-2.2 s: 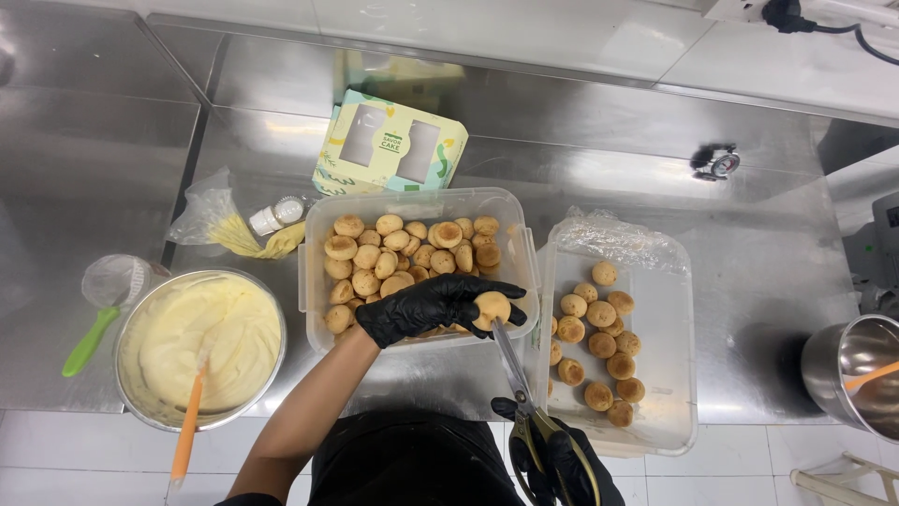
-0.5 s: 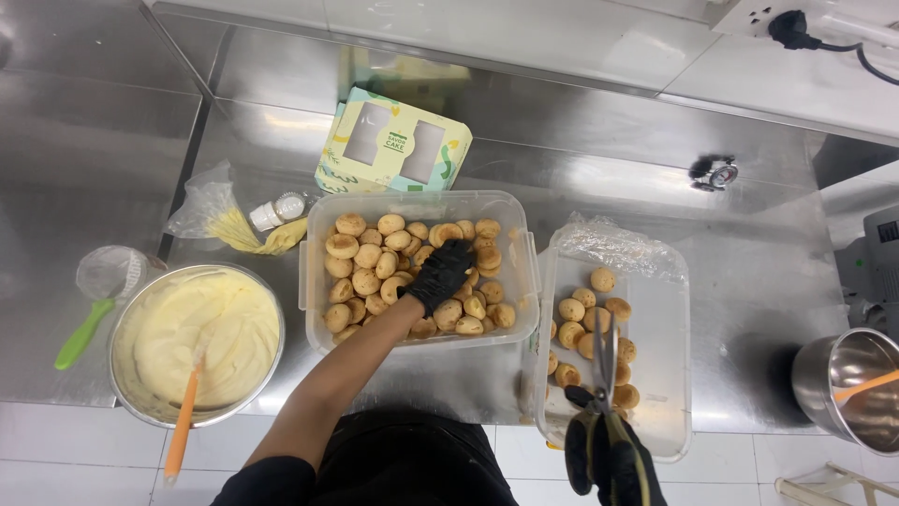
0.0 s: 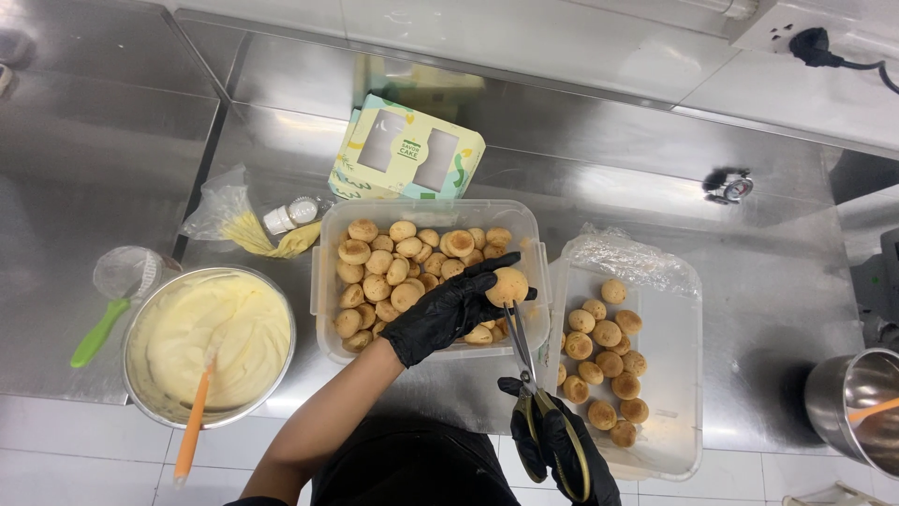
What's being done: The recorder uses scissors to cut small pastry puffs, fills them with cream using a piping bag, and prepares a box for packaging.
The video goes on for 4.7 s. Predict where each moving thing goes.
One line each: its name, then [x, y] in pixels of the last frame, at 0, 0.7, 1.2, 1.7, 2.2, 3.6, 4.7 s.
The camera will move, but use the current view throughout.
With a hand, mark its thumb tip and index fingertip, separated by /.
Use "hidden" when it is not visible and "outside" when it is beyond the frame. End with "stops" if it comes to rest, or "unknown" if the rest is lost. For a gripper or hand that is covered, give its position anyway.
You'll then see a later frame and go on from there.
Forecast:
kitchen scissors: [531, 387] [534, 388] [539, 404] [544, 422] [497, 402] [573, 431] [500, 405]
round pastry puff: [507, 287] [516, 302] [605, 336] [615, 406] hidden hidden hidden
left hand: [489, 276]/[513, 270] [505, 305]/[521, 289] [574, 349]/[580, 292] [377, 297]/[372, 276] [458, 332]/[460, 283] [470, 310]/[464, 278] [468, 352]/[493, 316]
right hand: [556, 408]/[511, 388] [535, 414]/[524, 402] unknown

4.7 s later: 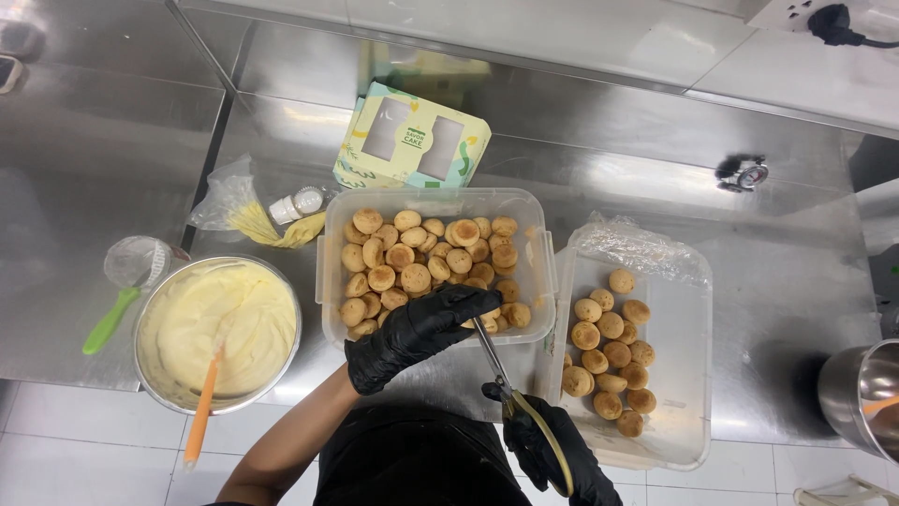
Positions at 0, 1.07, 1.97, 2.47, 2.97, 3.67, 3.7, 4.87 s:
kitchen scissors: [506, 391] [548, 396] [506, 389] [525, 395] [566, 416] [535, 388] [534, 385] [553, 414]
round pastry puff: [482, 315] [646, 329] stops
round pastry puff: hidden hidden [475, 305] [499, 321] [585, 320] hidden hidden hidden
round pastry puff: hidden hidden hidden hidden hidden [476, 254] [483, 259] [545, 307]
left hand: [473, 337]/[498, 299] [427, 317]/[436, 284] [463, 296]/[476, 293] [492, 320]/[503, 308] [552, 302]/[554, 262] [469, 244]/[483, 228] [472, 247]/[489, 234] [530, 296]/[544, 274]
right hand: [518, 408]/[504, 421] [563, 486]/[538, 469] [519, 405]/[507, 424] [524, 415]/[525, 424] [584, 434]/[562, 416] [552, 420]/[518, 391] [555, 418]/[517, 390] [575, 433]/[549, 424]

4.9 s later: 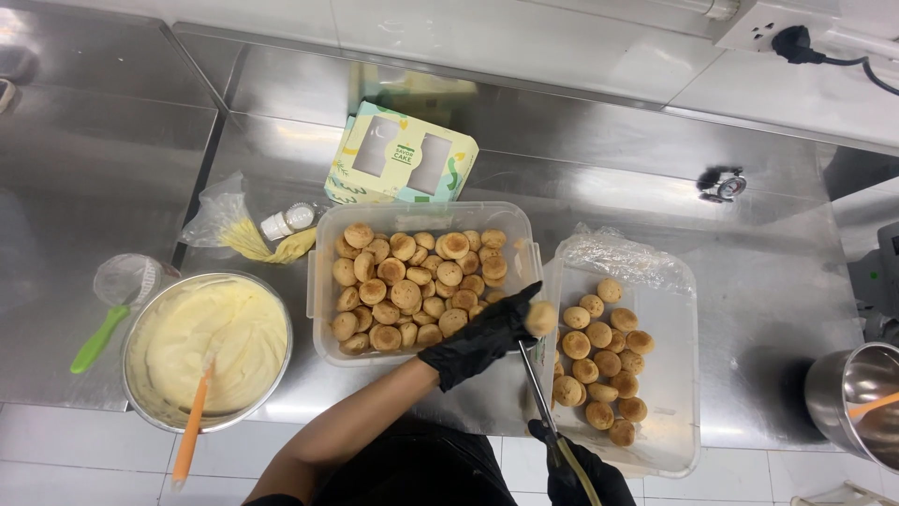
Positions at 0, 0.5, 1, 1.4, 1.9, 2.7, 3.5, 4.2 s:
kitchen scissors: [549, 426] [555, 427] [499, 386] [499, 395] [492, 398] [497, 400] [490, 468] [497, 393]
round pastry puff: [358, 235] [358, 235] [358, 235] [358, 235] [366, 221] [473, 300] [587, 338] hidden
left hand: [524, 309]/[537, 287] [416, 251]/[402, 243] [455, 275]/[476, 267] [455, 277]/[482, 271] [383, 227]/[361, 216] [460, 287]/[482, 286] [533, 327]/[552, 306] [352, 342]/[364, 339]
right hand: [571, 444]/[545, 435] [575, 455]/[556, 440] [518, 414]/[496, 407] [535, 425]/[490, 414] [523, 420]/[504, 416] [529, 429]/[484, 395] [510, 500]/[507, 475] [477, 407]/[506, 387]

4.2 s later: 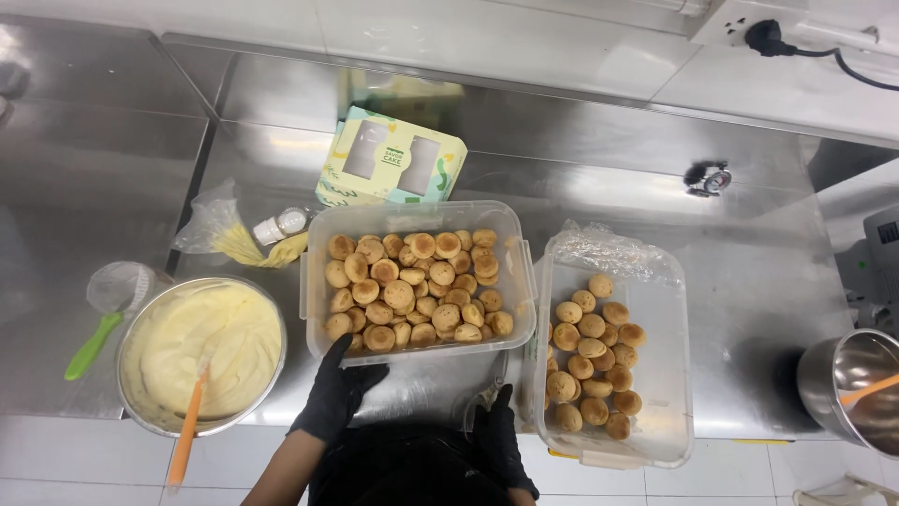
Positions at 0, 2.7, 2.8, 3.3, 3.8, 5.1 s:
kitchen scissors: [494, 391] [384, 331] stops
large clear tub full of puffs: [417, 282] [633, 231] stops
clear plastic piping bag: [235, 240] [235, 240] [235, 240] [285, 207] [396, 335] [331, 489]
left hand: [347, 345]/[360, 342] [269, 339]/[247, 314] [193, 299]/[184, 285] [260, 206]/[258, 196] [350, 416]/[327, 397] outside/[299, 482]
right hand: [475, 407]/[505, 386] [502, 419]/[481, 402] [466, 407]/[446, 384] [405, 359]/[388, 342] [428, 317]/[422, 286] [306, 437]/[290, 459]

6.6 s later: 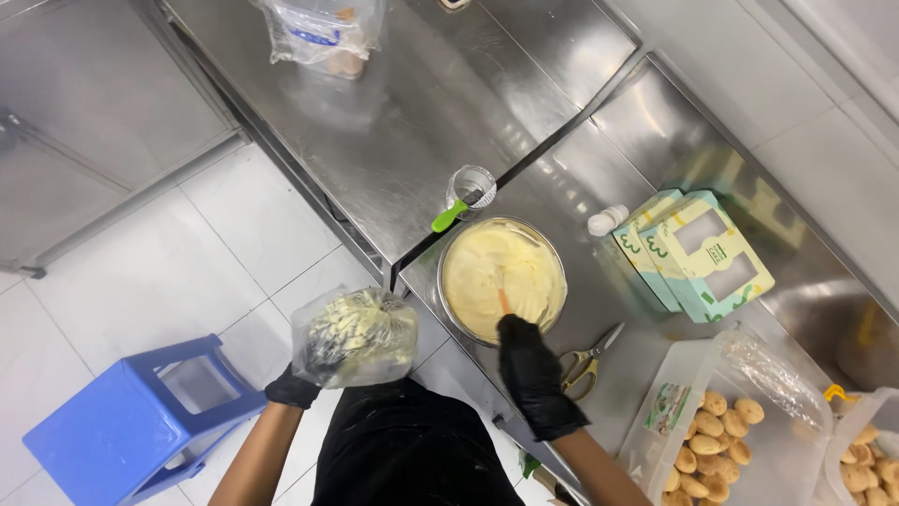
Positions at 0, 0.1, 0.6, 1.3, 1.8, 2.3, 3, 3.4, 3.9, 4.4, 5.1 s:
clear plastic piping bag: [357, 337] [375, 338] [420, 321] [435, 331] [459, 328] [434, 344] [429, 317] [442, 309] [479, 308] [461, 303] [476, 309]
orange-handled spatula: [504, 302] [526, 300] [554, 314] [570, 325] [539, 372] [554, 411] [531, 306] [559, 332] [547, 366] [554, 344] [563, 369]
left hand: [336, 320]/[349, 303] [352, 312]/[369, 303] [420, 290]/[427, 289] [427, 315]/[436, 296] [456, 302]/[480, 282] [430, 342]/[441, 300] [418, 305]/[429, 296] [411, 276]/[458, 286] [502, 314]/[506, 274] [458, 296]/[478, 264] [483, 306]/[487, 267]
right hand: [508, 346]/[504, 319] [545, 336]/[543, 303] [572, 338]/[569, 322] [602, 369]/[595, 342] [607, 450]/[585, 388] [640, 483]/[619, 430] [551, 331]/[538, 322] [589, 386]/[581, 357] [628, 448]/[596, 394] [615, 424]/[601, 369] [635, 411]/[612, 403]

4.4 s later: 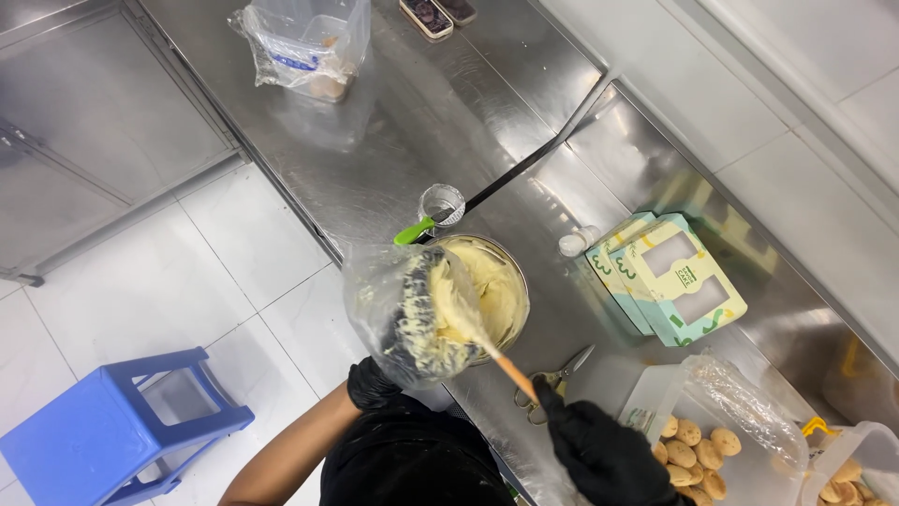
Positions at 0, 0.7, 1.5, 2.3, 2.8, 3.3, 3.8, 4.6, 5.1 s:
clear plastic piping bag: [414, 313] [428, 320] [456, 293] [505, 285] [468, 284] [419, 275] [456, 313] [479, 418] [536, 488]
orange-handled spatula: [499, 357] [516, 384] hidden [536, 337] stops
left hand: [413, 306]/[436, 276] [436, 318]/[445, 279] [433, 306]/[438, 257] [481, 263]/[495, 256] [481, 279]/[487, 264] [359, 196]/[362, 243] [415, 252]/[421, 281] [462, 358]/[468, 351] [562, 498]/[587, 466]
right hand: [561, 441]/[548, 384] [587, 429]/[568, 421] [541, 289]/[517, 283] [530, 304]/[533, 269] [487, 292]/[486, 229] [502, 335]/[504, 309] [506, 344]/[510, 324] [429, 505]/[446, 473] unknown

